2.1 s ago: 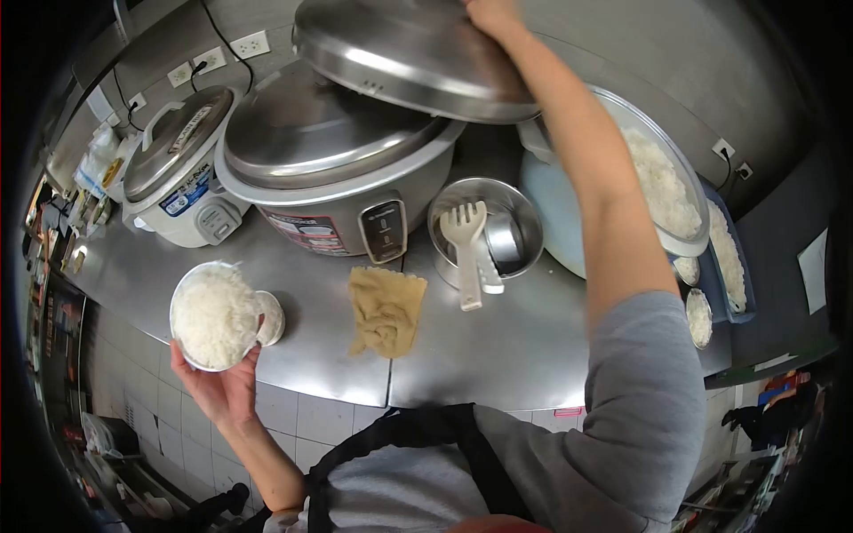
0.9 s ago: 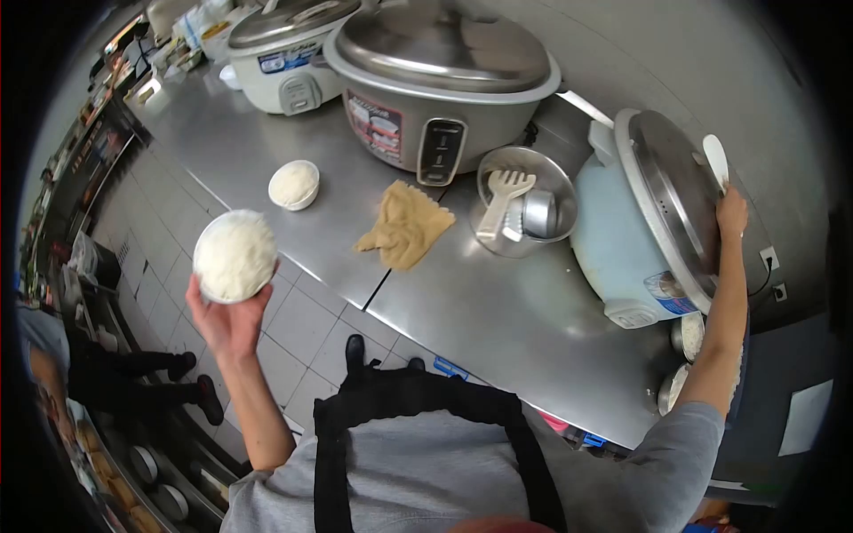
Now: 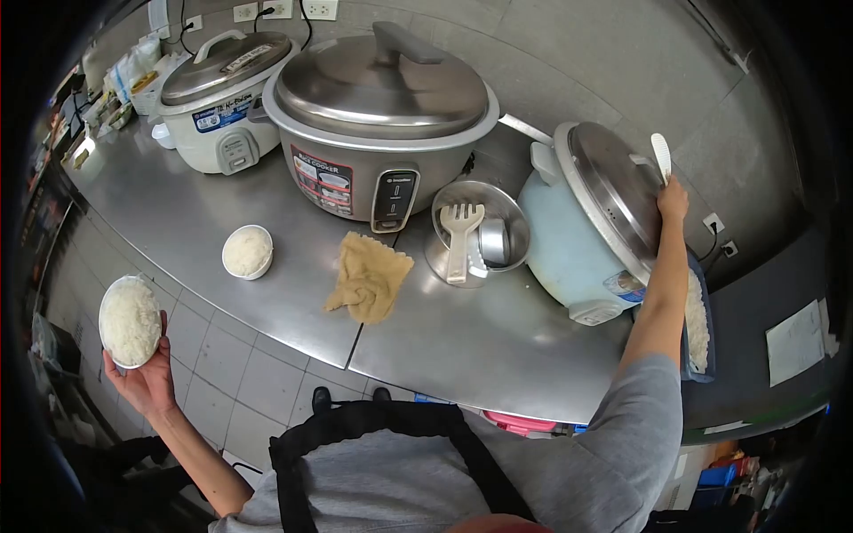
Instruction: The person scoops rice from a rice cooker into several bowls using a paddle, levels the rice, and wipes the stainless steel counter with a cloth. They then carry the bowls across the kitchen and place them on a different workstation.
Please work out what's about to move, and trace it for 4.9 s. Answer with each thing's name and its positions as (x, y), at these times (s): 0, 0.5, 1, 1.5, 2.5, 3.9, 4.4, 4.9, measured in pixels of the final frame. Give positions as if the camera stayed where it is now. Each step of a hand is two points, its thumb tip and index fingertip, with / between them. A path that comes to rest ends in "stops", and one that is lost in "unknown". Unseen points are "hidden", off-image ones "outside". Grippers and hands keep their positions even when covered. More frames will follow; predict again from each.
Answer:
larger white paper bowl of rice: (129, 321) (191, 309) (253, 257) (271, 254) (302, 257) (300, 247) stops
white rice paddle: (662, 160) (656, 138) (332, 261) (332, 260) (336, 258) (306, 222) (270, 246) (260, 247)
left hand: (108, 347)/(120, 311) (158, 332)/(183, 293) (212, 254)/(255, 238) (232, 242)/(273, 235) (268, 246)/(307, 238) (265, 279)/(277, 277) (241, 287)/(217, 213) (244, 274)/(196, 243)
right hand: (664, 186)/(668, 178) (660, 164)/(666, 161) (316, 297)/(315, 284) (326, 291)/(321, 263) (314, 301)/(319, 269) (320, 257)/(303, 234) (286, 268)/(271, 244) (243, 288)/(246, 257)

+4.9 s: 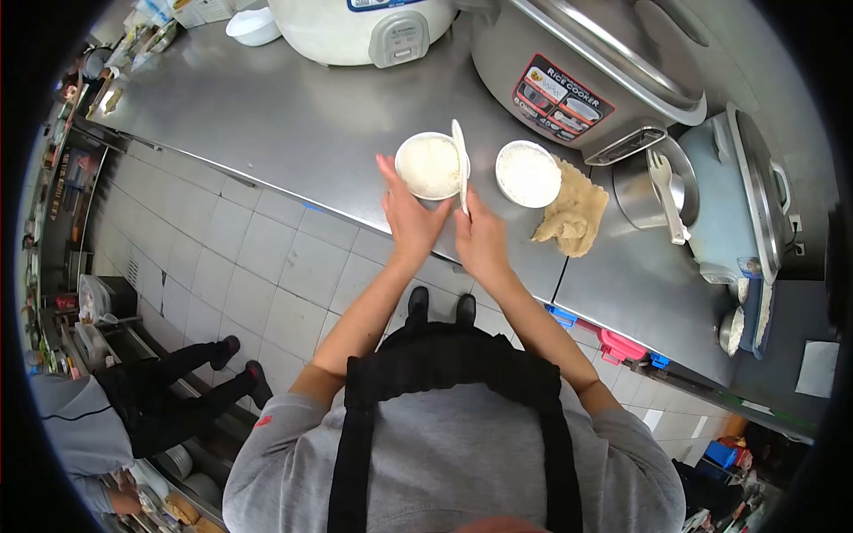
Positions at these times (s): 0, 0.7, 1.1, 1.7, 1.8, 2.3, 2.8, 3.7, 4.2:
larger white paper bowl of rice: (528, 175) (528, 175) (528, 172) (534, 174) (534, 173) (530, 174) (498, 170) (606, 275) (650, 293)
white rice paddle: (461, 163) (578, 183) (566, 164) (529, 159) (523, 172) (702, 208) (685, 197) stops
tan wiping cloth: (573, 211) (573, 211) (573, 211) (573, 211) (573, 211) (573, 211) (585, 210) (709, 360) hidden
left hand: (448, 197)/(375, 157) (505, 210)/(499, 179) (512, 197)/(511, 162) (513, 198)/(515, 165) (512, 197)/(515, 167) (518, 202)/(516, 165) (483, 217)/(470, 172) (596, 314)/(573, 260) (637, 333)/(620, 281)
right hand: (458, 218)/(465, 179) (581, 231)/(583, 201) (584, 196)/(575, 176) (583, 180)/(574, 166) (577, 198)/(567, 182) (714, 242)/(715, 228) (554, 211)/(560, 182) (701, 324)/(704, 320) (714, 402)/(711, 403)

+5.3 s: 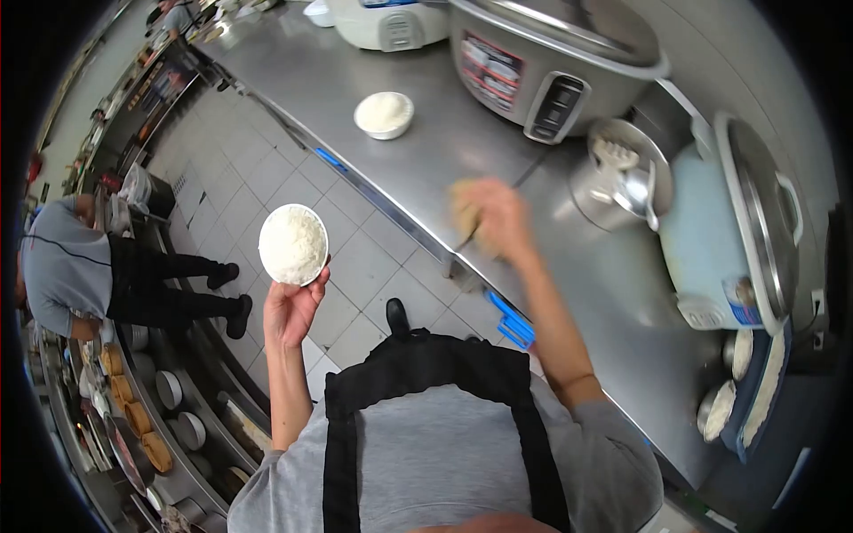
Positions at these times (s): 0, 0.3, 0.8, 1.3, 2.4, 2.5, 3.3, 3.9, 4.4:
larger white paper bowl of rice: (293, 245) (281, 243) (259, 215) (256, 186) (342, 218) (355, 229) (517, 322) (586, 438) (320, 435)
tan wiping cloth: (473, 211) (446, 174) (359, 86) (338, 130) (685, 352) (704, 375) (688, 477) (680, 493) (616, 418)
left hand: (299, 286)/(303, 245) (289, 275)/(282, 246) (266, 236)/(262, 221) (256, 209)/(259, 192) (316, 277)/(352, 219) (333, 289)/(364, 229) (486, 383)/(511, 307) (564, 487)/(575, 429) (333, 481)/(325, 426)
right hand: (484, 209)/(468, 198) (459, 197)/(458, 174) (373, 99)/(370, 87) (350, 153)/(343, 149) (659, 342)/(666, 332) (678, 363)/(686, 358) (674, 469)/(682, 468) (676, 486)/(672, 490) (584, 405)/(600, 377)

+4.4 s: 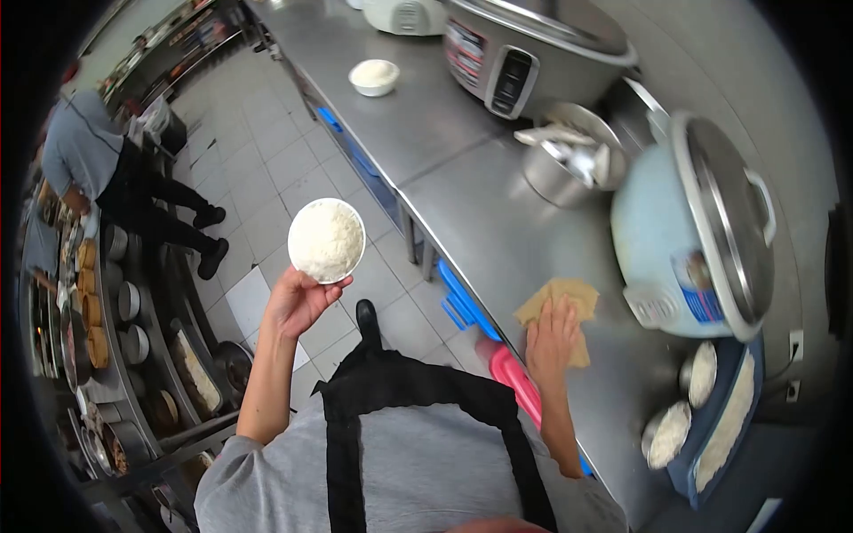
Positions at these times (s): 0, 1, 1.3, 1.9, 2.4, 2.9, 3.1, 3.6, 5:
larger white paper bowl of rice: (327, 240) (234, 80) (212, 62) (216, 27) (202, 25) (212, 16) (227, 7) outside outside
smaller white paper bowl of rice: (373, 77) (362, 60) (336, 38) (296, 13) (261, 1) outside outside outside outside
tan wiping cloth: (560, 313) (478, 146) stops
left hand: (316, 283)/(330, 243) (223, 83)/(227, 77) (206, 64)/(210, 60) (207, 26)/(211, 24) (199, 25)/(200, 26) (204, 16)/(208, 14) (217, 7)/(222, 4) outside outside
right hand: (534, 325)/(549, 298) (371, 65)/(378, 62) (339, 41)/(346, 40) (297, 14)/(304, 14) (263, 1)/(268, 1) outside outside outside (211, 35)/(208, 36)

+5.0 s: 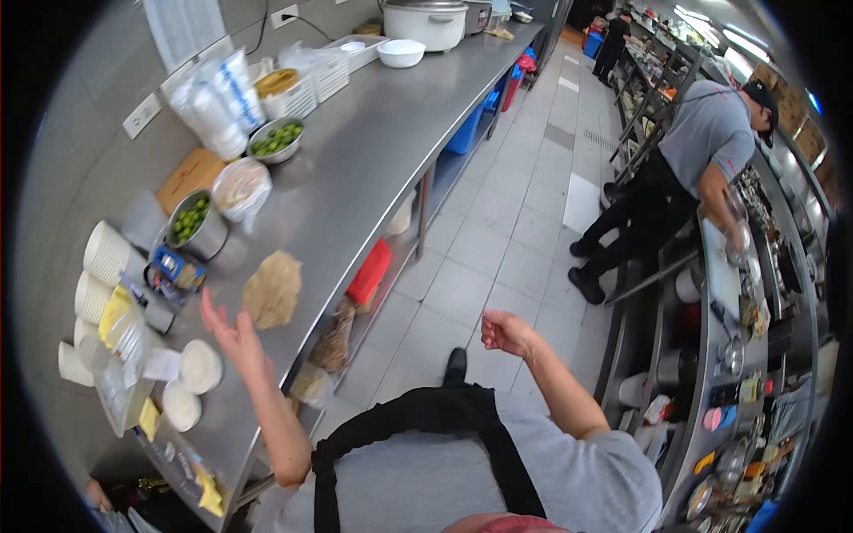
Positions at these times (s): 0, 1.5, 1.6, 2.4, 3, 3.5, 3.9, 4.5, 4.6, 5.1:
white rice paddle: hidden hidden hidden hidden hidden (492, 12) (494, 2) outside outside outside
small white bowl: (350, 49) (350, 49) (350, 49) (328, 56) (370, 23) (492, 21) (499, 33) stops
left hand: (242, 309)/(205, 293) (440, 37)/(440, 44) (415, 33)/(410, 38) (338, 56)/(333, 59) (383, 21)/(371, 21) (499, 16)/(495, 18) (505, 33)/(504, 34) (503, 40)/(501, 38) (505, 40)/(502, 38) (503, 38)/(498, 44)
right hand: (485, 311)/(491, 327) (576, 143)/(573, 142) (562, 102)/(562, 103) (506, 54)/(509, 53) (503, 36)/(507, 38) (500, 11)/(498, 11) (506, 6)/(502, 4) outside outside outside

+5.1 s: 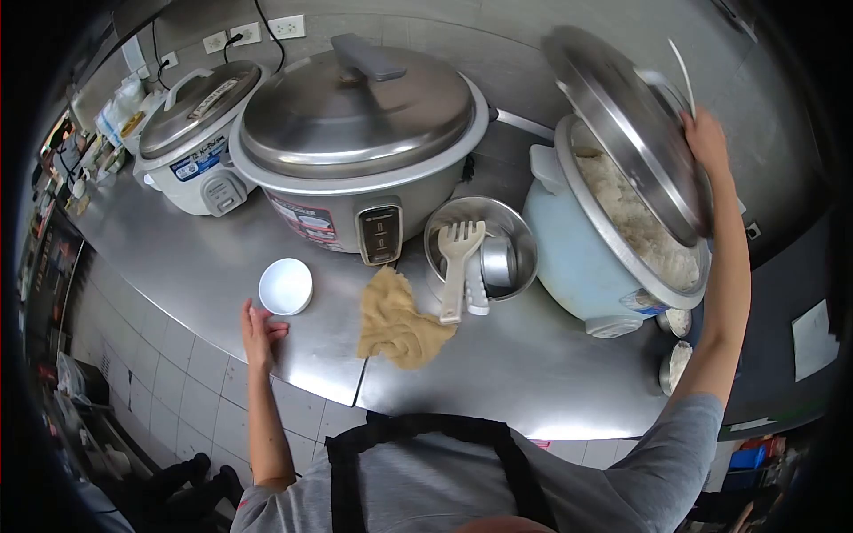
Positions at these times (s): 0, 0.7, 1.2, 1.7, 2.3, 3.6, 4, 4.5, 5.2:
steel rice cooker lid with white handle: (630, 133) (440, 100) (484, 120) stops
white rice paddle: (684, 77) (498, 51) (516, 87) (584, 131) (651, 190) (626, 210) (667, 160) (629, 172) (597, 201)
small white bowl: (285, 286) (285, 286) (287, 286) (274, 287) (474, 254) (604, 130) (619, 167) (596, 130) (600, 132)
left hand: (253, 308)/(253, 301) (260, 309)/(257, 299) (262, 307)/(263, 297) (271, 309)/(263, 288) (492, 301)/(458, 251) (607, 119)/(607, 114) (626, 140)/(630, 156) (602, 120)/(581, 115) (602, 122)/(593, 118)
right hand: (681, 110)/(690, 116) (487, 81)/(507, 89) (519, 118)/(520, 119) (628, 137)/(631, 139) (674, 197)/(665, 186) (643, 211)/(643, 216) (683, 183)/(674, 178) (632, 195)/(631, 192) (604, 194)/(598, 197)

